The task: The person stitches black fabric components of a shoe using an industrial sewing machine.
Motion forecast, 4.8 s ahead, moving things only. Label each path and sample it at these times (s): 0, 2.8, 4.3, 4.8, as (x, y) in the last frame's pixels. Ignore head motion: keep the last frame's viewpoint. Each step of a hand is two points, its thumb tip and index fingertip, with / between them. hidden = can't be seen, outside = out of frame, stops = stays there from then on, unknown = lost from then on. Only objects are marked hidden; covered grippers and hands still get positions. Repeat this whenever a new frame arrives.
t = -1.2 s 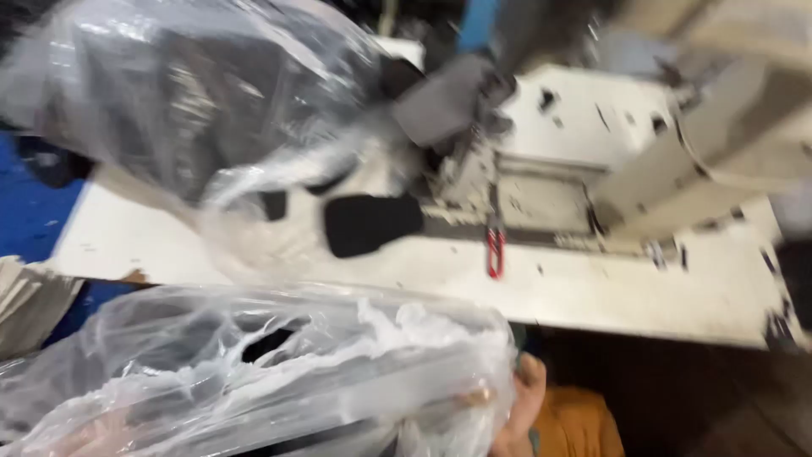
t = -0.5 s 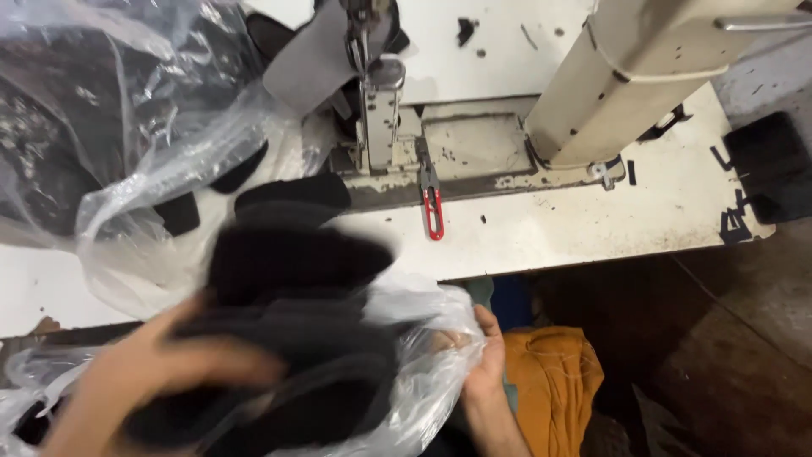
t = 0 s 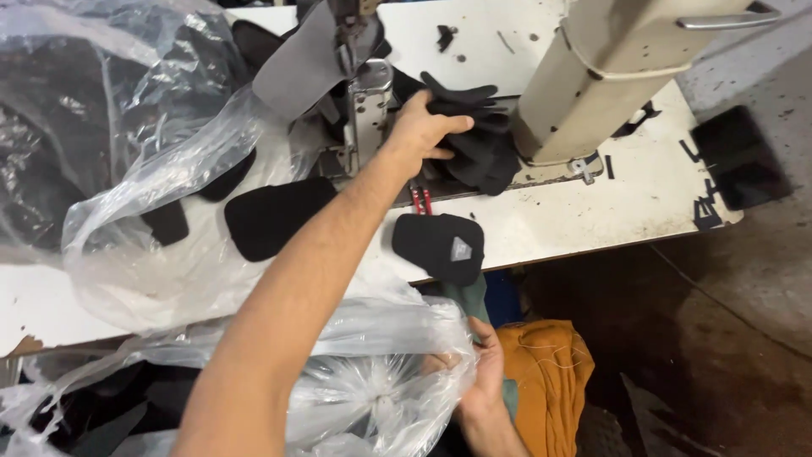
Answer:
clear plastic bag: (349, 381) outside (191, 444) (192, 437)
stack of black fabric pieces: (469, 137) (442, 131) stops
left hand: (467, 121)/(442, 94) (219, 399)/(220, 376) outside outside

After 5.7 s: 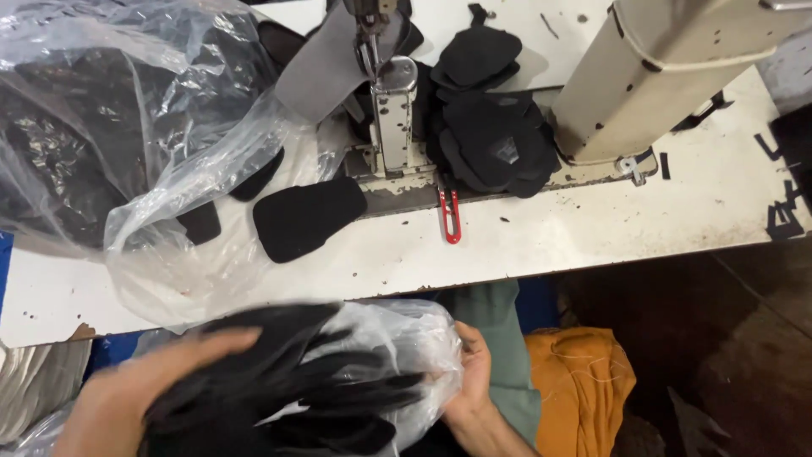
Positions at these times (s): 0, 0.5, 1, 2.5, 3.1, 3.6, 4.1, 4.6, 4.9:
clear plastic bag: (381, 355) (384, 403) (396, 389) (346, 414) (338, 375) (341, 376) (336, 376) (334, 377) (342, 366)
stack of black fabric pieces: (260, 381) (494, 123) (485, 120) (491, 165) stops
stack of black fabric pieces: hidden (349, 360) (349, 360) (303, 362) (250, 359) (254, 346) (191, 355) (220, 340) (234, 329)
left hand: (211, 408)/(242, 346) (493, 115)/(469, 70) (498, 109)/(453, 33) (347, 392)/(343, 322) (228, 377)/(210, 352) (276, 355)/(229, 327) (176, 382)/(148, 354) (232, 386)/(182, 330) (224, 385)/(212, 321)
right hand: (457, 325)/(423, 319) (449, 329)/(424, 328) (444, 333)/(419, 332) (441, 324)/(416, 322) (450, 317)/(417, 313) (448, 323)/(413, 320) (445, 323)/(411, 318) (446, 324)/(406, 320) (450, 321)/(413, 318)

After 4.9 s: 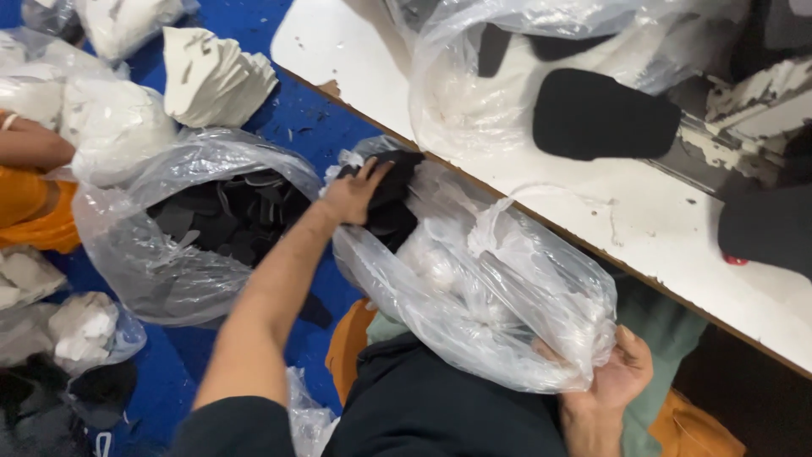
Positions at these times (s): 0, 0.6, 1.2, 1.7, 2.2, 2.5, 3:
clear plastic bag: (482, 286) (489, 288) (505, 334) (511, 326) (498, 320) (497, 328) (509, 359)
stack of black fabric pieces: (391, 180) (392, 175) (459, 279) outside outside outside outside
left hand: (362, 219)/(388, 162) (362, 192)/(385, 158) (449, 258)/(471, 212) outside outside outside outside
right hand: (628, 334)/(584, 300) (636, 332)/(598, 298) (591, 345)/(565, 325) (592, 353)/(557, 328) (585, 346)/(550, 328) (580, 349)/(546, 330) (579, 354)/(547, 330)

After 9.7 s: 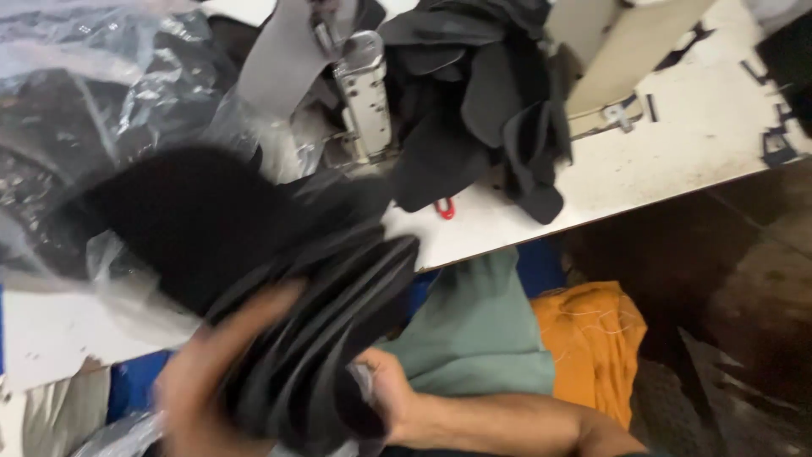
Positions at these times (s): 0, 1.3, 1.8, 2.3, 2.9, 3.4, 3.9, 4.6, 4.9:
clear plastic bag: (364, 400) (351, 364) (303, 391) outside outside outside (140, 355) stops
stack of black fabric pieces: (279, 298) (489, 69) (480, 86) stops
plain black shoe tongue lining: (278, 228) (278, 228) (278, 228) (278, 228) (278, 228) (278, 228) (278, 228) (304, 210) (310, 229)
left hand: (324, 360)/(305, 277) (471, 14)/outside (467, 271)/(462, 243) (180, 429)/(138, 432) (173, 396)/(173, 387) outside (287, 397)/(284, 380) (304, 244)/(287, 215) (295, 251)/(285, 242)
right hand: (344, 354)/(313, 365) (345, 372)/(327, 378) (352, 383)/(326, 390) (375, 371)/(348, 376) (379, 381)/(362, 381) outside (392, 331)/(381, 337) (431, 308)/(416, 312) (508, 204)/(496, 190)

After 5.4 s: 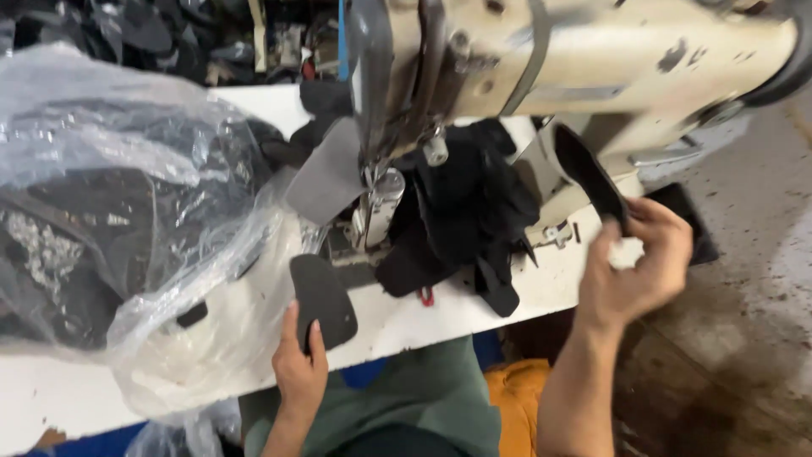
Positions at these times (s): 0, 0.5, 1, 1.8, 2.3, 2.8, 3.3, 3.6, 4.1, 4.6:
plain black shoe tongue lining: (322, 302) (330, 366) (287, 322) (357, 290) (358, 299) (338, 205) (331, 188) (335, 181) (332, 166) (323, 163)
black shoe tongue with logo: (590, 178) (372, 332) (358, 299) (360, 296) (360, 304) (341, 209) (334, 192) (337, 185) (334, 171) (325, 167)
left hand: (317, 325)/(300, 303) (355, 367)/(350, 340) (298, 349)/(277, 319) (346, 320)/(348, 299) (357, 323)/(358, 293) (340, 236)/(333, 189) (329, 220)/(334, 185) (333, 213)/(338, 177) (331, 198)/(339, 160) (332, 189)/(330, 150)
right hand: (592, 226)/(607, 216) (366, 377)/(372, 343) (395, 318)/(390, 310) (389, 313)/(382, 305) (397, 312)/(389, 297) (379, 223)/(402, 171) (563, 187)/(582, 152) (584, 198)/(633, 169) (604, 188)/(661, 145) (606, 177)/(669, 148)

